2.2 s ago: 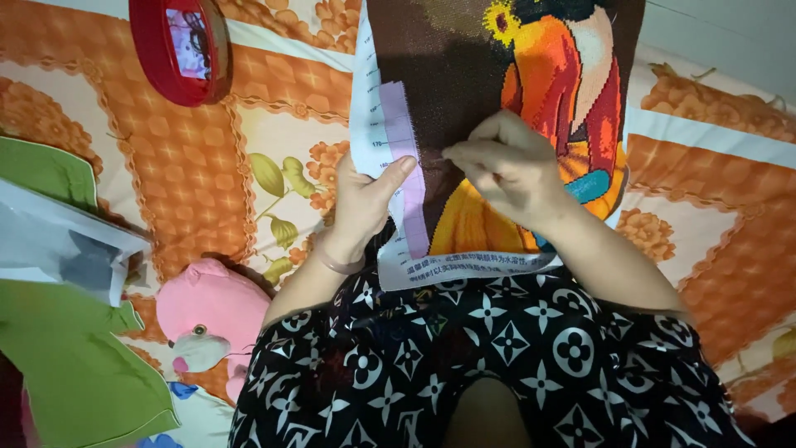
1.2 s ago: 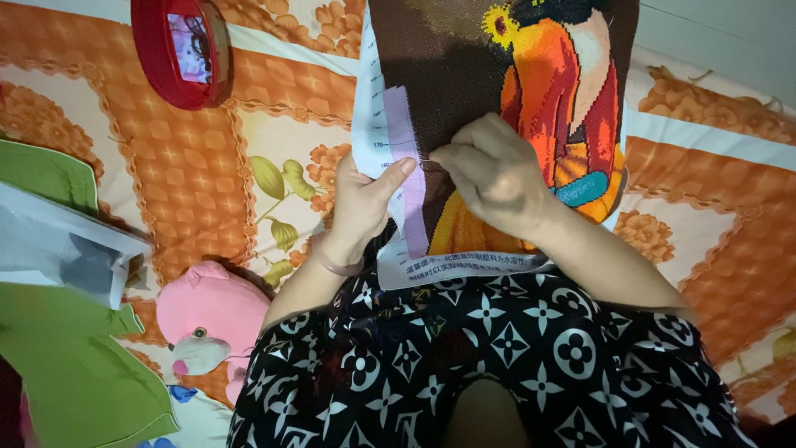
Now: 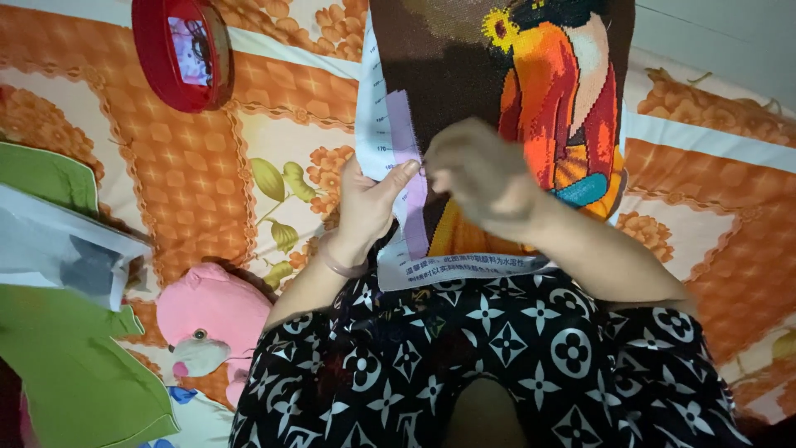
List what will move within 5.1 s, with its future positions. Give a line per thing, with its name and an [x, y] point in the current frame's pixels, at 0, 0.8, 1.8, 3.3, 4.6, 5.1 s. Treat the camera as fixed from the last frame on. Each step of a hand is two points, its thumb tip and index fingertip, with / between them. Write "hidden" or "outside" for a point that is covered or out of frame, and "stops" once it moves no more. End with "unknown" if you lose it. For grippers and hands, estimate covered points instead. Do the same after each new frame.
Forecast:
sewing needle with dark thread: hidden [422, 164] [426, 163] [439, 173] [426, 160] [427, 162]
right hand: [437, 166]/[427, 162] [450, 167]/[440, 169] [456, 152]/[440, 158] [459, 162]/[450, 165] [446, 151]/[439, 158] [457, 146]/[438, 157]

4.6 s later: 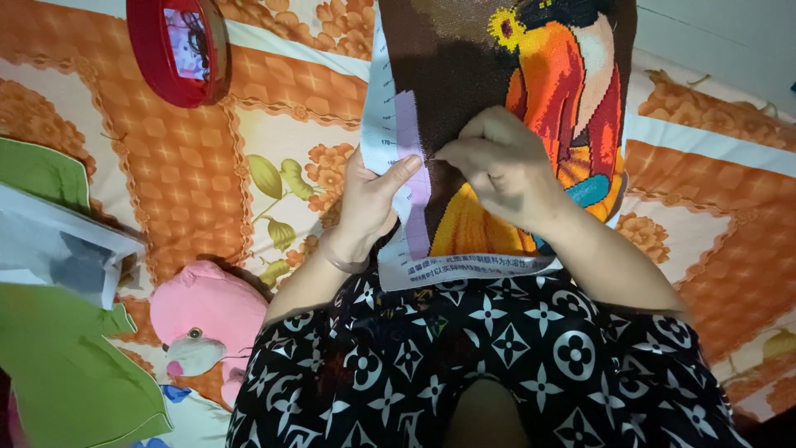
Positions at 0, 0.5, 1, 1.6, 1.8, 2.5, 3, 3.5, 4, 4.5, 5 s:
right hand: [452, 148]/[444, 156] [464, 144]/[444, 155] [469, 154]/[448, 158] [468, 147]/[446, 155] [458, 150]/[445, 154] [697, 143]/[674, 187] [459, 162]/[453, 165] [456, 165]/[447, 162] [458, 144]/[447, 151] [457, 146]/[449, 153] [447, 149]/[441, 155]

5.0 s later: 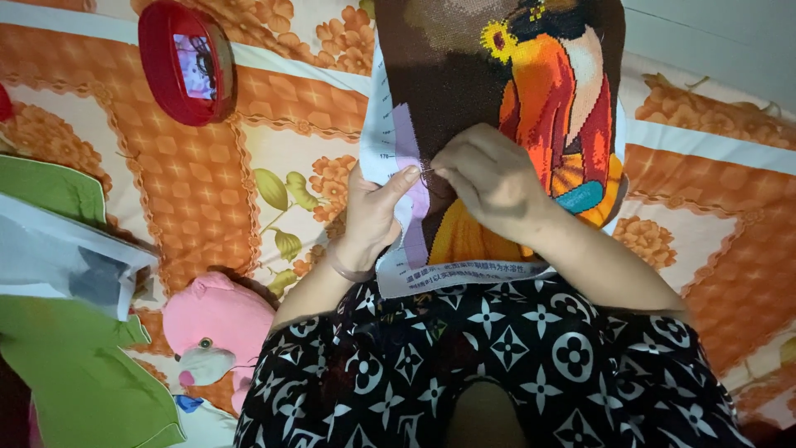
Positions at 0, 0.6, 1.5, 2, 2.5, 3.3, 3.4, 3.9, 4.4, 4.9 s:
left hand: [419, 168]/[406, 160] [419, 170]/[407, 163] [421, 168]/[410, 157] [410, 168]/[410, 149] [408, 162]/[402, 164] [418, 159]/[408, 163] stops
right hand: [439, 159]/[434, 164] [459, 158]/[441, 166] [429, 165]/[421, 169] [610, 266]/[585, 258] [458, 172]/[453, 171] [454, 165]/[444, 167] [451, 160]/[443, 162] [462, 154]/[444, 154] stops

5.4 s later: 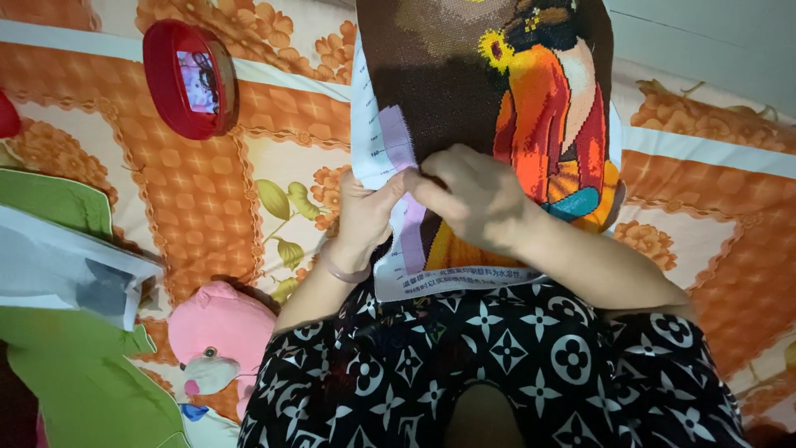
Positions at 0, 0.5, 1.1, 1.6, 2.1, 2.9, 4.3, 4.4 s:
left hand: [412, 168]/[406, 164] [408, 168]/[400, 173] [417, 164]/[401, 181] [417, 166]/[404, 175] [418, 162]/[408, 172] [410, 167]/[403, 170] [421, 168]/[409, 168] [420, 168]/[410, 168]
right hand: [423, 177]/[408, 178] [510, 296]/[509, 321] [451, 172]/[437, 169] [444, 170]/[435, 167] [450, 160]/[439, 164] [468, 174]/[444, 171] [451, 172]/[441, 172] [447, 170]/[439, 169]

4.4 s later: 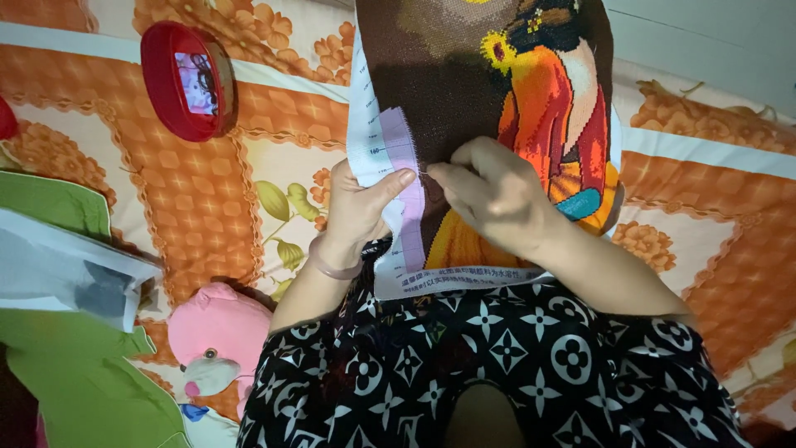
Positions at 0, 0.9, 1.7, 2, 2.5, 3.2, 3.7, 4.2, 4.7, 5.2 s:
left hand: [419, 170]/[409, 171] [421, 169]/[409, 166] [413, 173]/[406, 168] [416, 170]/[402, 155] [415, 171]/[399, 155] [416, 171]/[398, 162] [420, 169]/[403, 160] [422, 172]/[406, 156] [416, 170]/[404, 153] [413, 170]/[396, 159]
right hand: [446, 173]/[438, 172] [445, 160]/[438, 164] [522, 316]/[521, 326] [459, 216]/[450, 207] [458, 164]/[447, 167] [453, 180]/[437, 170] [450, 161]/[439, 163] [446, 159]/[438, 165] [411, 172]/[397, 169] [546, 159]/[539, 158]

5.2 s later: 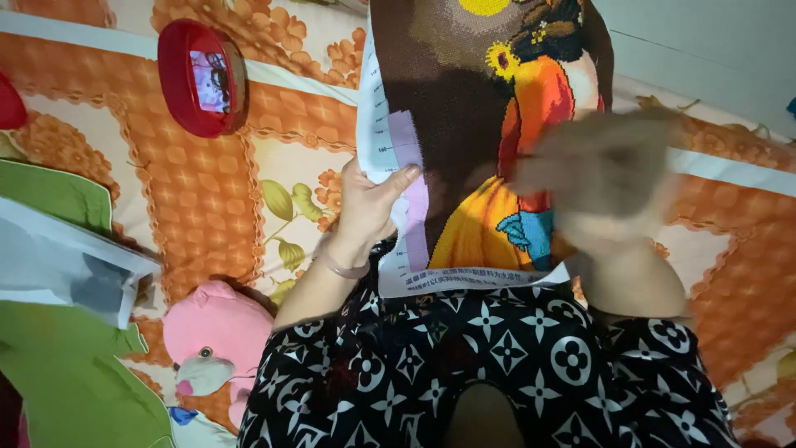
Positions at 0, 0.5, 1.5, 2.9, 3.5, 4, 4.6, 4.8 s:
left hand: [422, 169]/[406, 158] [423, 179]/[414, 177] [424, 178]/[413, 165] [416, 178]/[402, 168] [420, 172]/[404, 158] [421, 174]/[406, 161] [422, 172]/[418, 160] [425, 172]/[414, 164]
right hand: [555, 154]/[549, 151] [447, 226]/[457, 236] [465, 267]/[463, 271] [458, 179]/[457, 181] [454, 175]/[443, 178] [444, 165]/[442, 172] [461, 157]/[446, 166] [456, 162]/[447, 167]

